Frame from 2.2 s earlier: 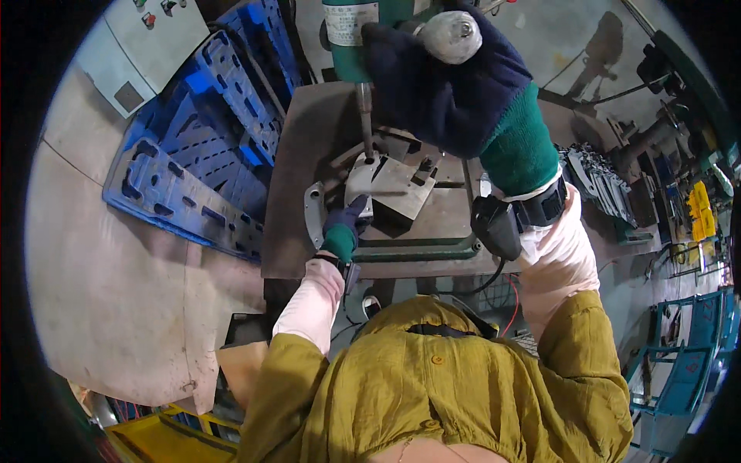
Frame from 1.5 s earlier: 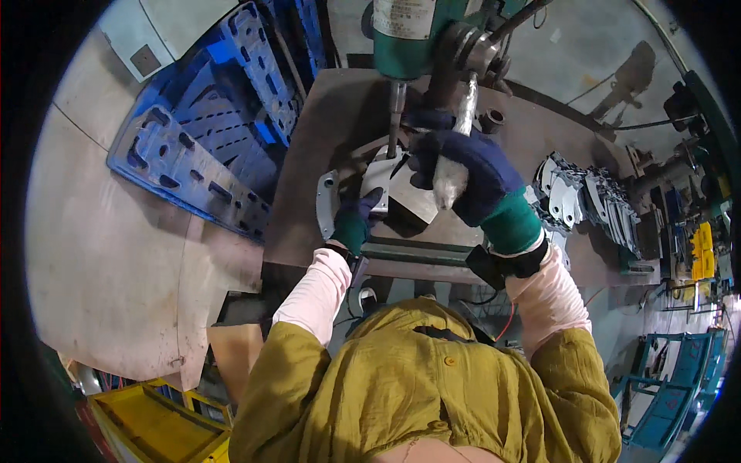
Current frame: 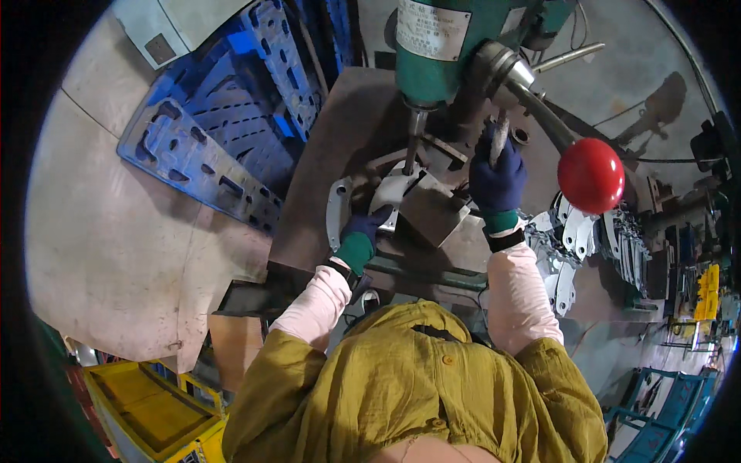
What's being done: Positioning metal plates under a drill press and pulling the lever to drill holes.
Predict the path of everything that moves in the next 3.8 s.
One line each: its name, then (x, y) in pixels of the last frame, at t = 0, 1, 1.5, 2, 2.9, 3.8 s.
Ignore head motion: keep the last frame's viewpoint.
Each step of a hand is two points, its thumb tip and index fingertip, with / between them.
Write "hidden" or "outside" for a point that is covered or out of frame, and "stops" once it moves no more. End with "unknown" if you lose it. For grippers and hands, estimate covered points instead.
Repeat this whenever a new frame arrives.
drill press feed lever with plastic-wrapped knob: (498, 145) (423, 129) hidden hidden (570, 122) (570, 122)
curved metal plate: (393, 194) (392, 194) (425, 201) (421, 200) (400, 186) (393, 189)
curved metal plate: hidden hidden hidden hidden (542, 283) (469, 239)
left hand: (386, 208)/(381, 210) (404, 213)/(383, 178) (414, 215)/(410, 204) (414, 213)/(415, 211) (399, 196)/(394, 196) (386, 202)/(390, 209)
right hand: (476, 153)/(486, 135) (415, 184)/(430, 138) (438, 38)/(454, 34) (435, 38)/(454, 35) (519, 281)/(543, 291) (463, 278)/(456, 267)

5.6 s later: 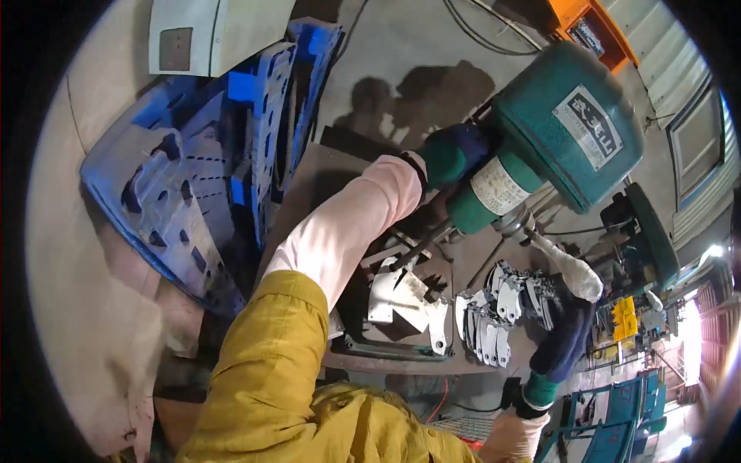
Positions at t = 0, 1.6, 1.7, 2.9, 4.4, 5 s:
drill press feed lever with plastic-wrapped knob: (575, 273) (574, 264) (577, 268) (495, 309) (470, 261) (479, 253)
curved metal plate: (383, 292) (383, 292) (383, 292) (386, 290) (369, 281) (381, 286)
left hand: (486, 156)/(492, 147) (433, 154)/(432, 141) (423, 159)/(424, 146) (380, 297)/(372, 298) (361, 300)/(351, 299) (380, 296)/(363, 295)
right hand: (576, 317)/(582, 290) (618, 276)/(589, 238) (619, 279)/(586, 241) (489, 289)/(473, 274) (455, 264)/(457, 255) (467, 252)/(471, 245)

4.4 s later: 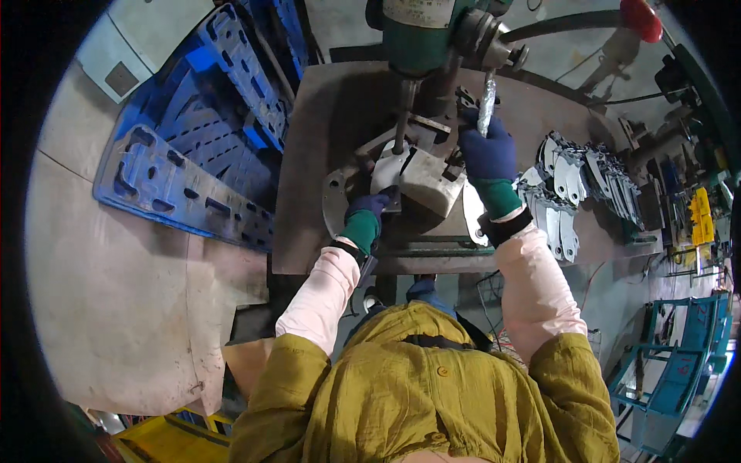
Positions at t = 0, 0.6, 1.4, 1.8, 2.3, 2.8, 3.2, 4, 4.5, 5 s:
drill press feed lever with plastic-wrapped knob: (484, 122) (494, 111) (503, 92) (485, 124) (579, 61) stops
curved metal plate: (388, 174) (390, 174) (390, 176) (389, 172) (395, 174) (334, 211) (341, 203) stops
curved metal plate: (474, 213) (474, 213) (474, 213) (474, 213) (474, 213) (474, 213) (476, 206) (487, 199) (502, 214) (434, 219)
left hand: (389, 197)/(382, 199) (398, 186)/(387, 190) (399, 186)/(390, 190) (393, 183)/(378, 196) (388, 185)/(390, 190) (334, 235)/(333, 240) (337, 220)/(321, 223) (369, 228)/(325, 222) (361, 222)/(321, 213) (412, 235)/(417, 223)
right hand: (466, 128)/(468, 119) (478, 112)/(482, 104) (500, 83)/(507, 71) (463, 137)/(460, 133) (565, 19)/(507, 7) (491, 198)/(497, 180) (474, 244)/(484, 214) (501, 225)/(506, 203) (528, 229)/(524, 215) (485, 212)/(470, 199)

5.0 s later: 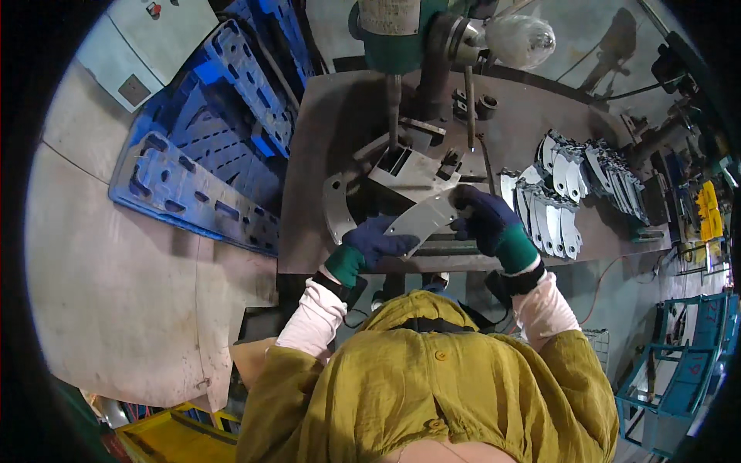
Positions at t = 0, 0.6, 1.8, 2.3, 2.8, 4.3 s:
drill press feed lever with plastic-wrapped knob: (519, 41) (517, 39) (463, 121) (473, 111) (476, 107) (516, 54)
curved metal plate: (424, 218) (382, 180) stops
left hand: (403, 233)/(410, 222) (384, 192)/(387, 199) (383, 186)/(383, 192) (386, 182)/(380, 193) (382, 187)/(382, 194) (380, 186)/(372, 184)
right hand: (471, 207)/(457, 196) (527, 6)/(464, 3) (441, 132)/(438, 120) (457, 122)/(462, 105) (460, 106)/(470, 97) (506, 38)/(456, 25)

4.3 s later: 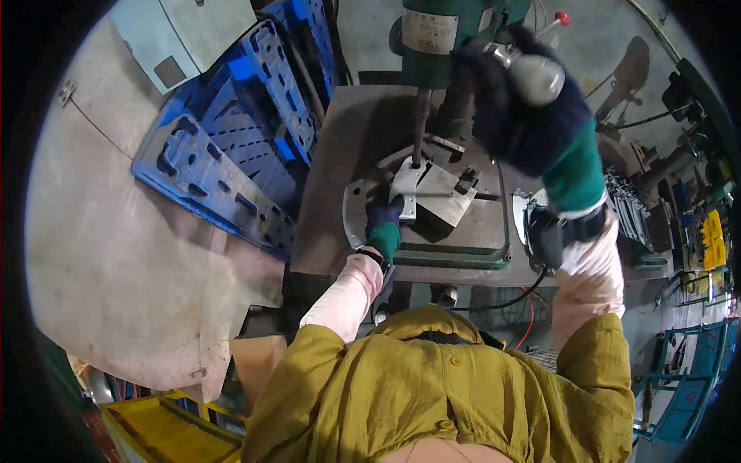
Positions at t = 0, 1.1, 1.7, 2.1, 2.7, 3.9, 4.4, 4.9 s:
drill press feed lever with plastic-wrapped knob: (536, 78) (470, 53) (470, 53) (470, 53) (470, 53) (479, 163) (486, 142) (491, 134)
curved metal plate: (405, 188) (310, 229) (313, 224) (326, 220) (327, 226) stops
curved metal plate: hidden (558, 241) (559, 240) (558, 227) (423, 210) (404, 189) stops
left hand: (398, 196)/(391, 194) (315, 249)/(306, 242) (322, 234)/(308, 231) (350, 225)/(340, 212) (407, 245)/(408, 224) (409, 197)/(404, 200) (406, 205)/(393, 213) (407, 198)/(393, 205)
right hand: (529, 63)/(488, 49) (531, 260)/(552, 245) (543, 261)/(550, 244) (570, 234)/(572, 224) (534, 129)/(493, 127) (457, 170)/(451, 158) (464, 150)/(462, 146) (475, 140)/(478, 133)

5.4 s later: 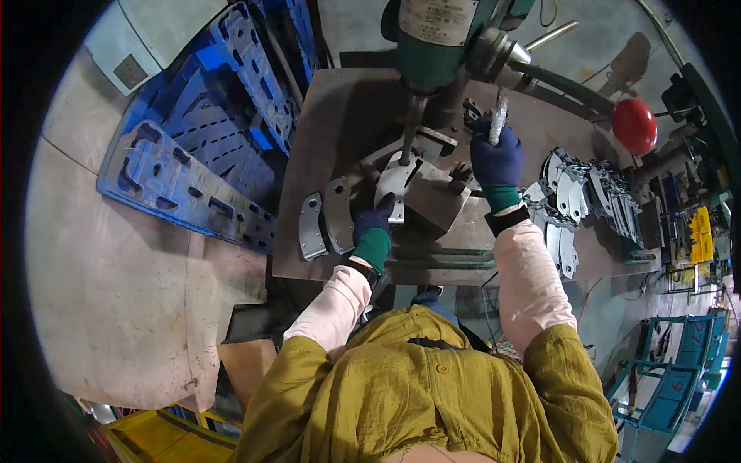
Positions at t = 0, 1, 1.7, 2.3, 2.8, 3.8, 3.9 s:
drill press feed lever with plastic-wrapped knob: (497, 127) (491, 130) (575, 71) (517, 56) stops
curved metal plate: (393, 185) (391, 183) (395, 202) (302, 222) (306, 218) (314, 226) (314, 226)
curved metal plate: hidden hidden hidden hidden (554, 241) (427, 218) (415, 215)
left hand: (394, 193)/(378, 192) (395, 197)/(369, 205) (388, 211)/(382, 208) (295, 235)/(294, 237) (310, 239)/(297, 237) (406, 236)/(406, 231) (401, 237)/(400, 229)
right hand: (479, 133)/(486, 123) (472, 140)/(471, 136) (592, 75)/(538, 56) (543, 201)/(520, 205) (528, 260)/(546, 244) (489, 192)/(477, 176) (499, 176)/(481, 164)

